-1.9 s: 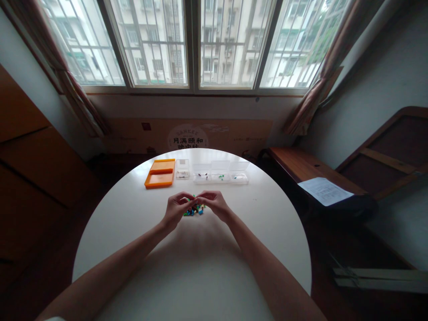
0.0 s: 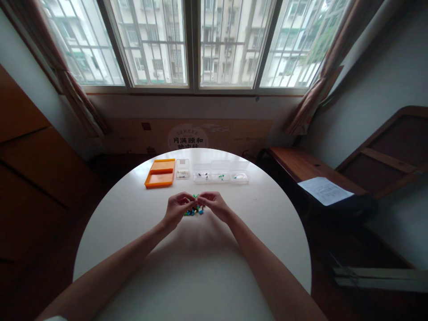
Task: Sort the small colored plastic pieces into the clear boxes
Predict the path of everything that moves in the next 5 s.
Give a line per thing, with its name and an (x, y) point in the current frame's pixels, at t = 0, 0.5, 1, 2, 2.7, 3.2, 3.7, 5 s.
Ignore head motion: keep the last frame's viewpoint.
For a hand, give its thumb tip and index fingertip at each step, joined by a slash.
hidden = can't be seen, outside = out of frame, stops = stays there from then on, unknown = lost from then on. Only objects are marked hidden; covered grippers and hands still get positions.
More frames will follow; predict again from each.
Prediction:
tiny plastic piece: (197, 199) (197, 199) (199, 197) (182, 174) (183, 176) (183, 178) (184, 170) hidden
left hand: (198, 201)/(195, 202) (198, 202)/(195, 201) (198, 200)/(196, 200) (181, 175)/(181, 175) (181, 180)/(182, 178) (183, 180)/(182, 183) (182, 173)/(184, 171) (189, 196)/(190, 194)
right hand: (199, 199)/(195, 201) (199, 199)/(197, 201) (201, 196)/(198, 199) (211, 189)/(209, 192) (211, 189)/(209, 191) (211, 189)/(209, 192) (211, 189)/(209, 192) (206, 201)/(206, 201)

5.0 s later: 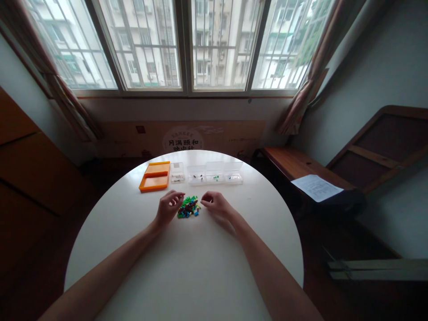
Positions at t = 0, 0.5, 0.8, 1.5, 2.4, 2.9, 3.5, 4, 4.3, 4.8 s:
small pale plastic piece: (202, 202) (193, 204) stops
left hand: (184, 198)/(185, 196) (193, 208)/(194, 207) (193, 208)/(193, 207) (192, 207)/(194, 205) stops

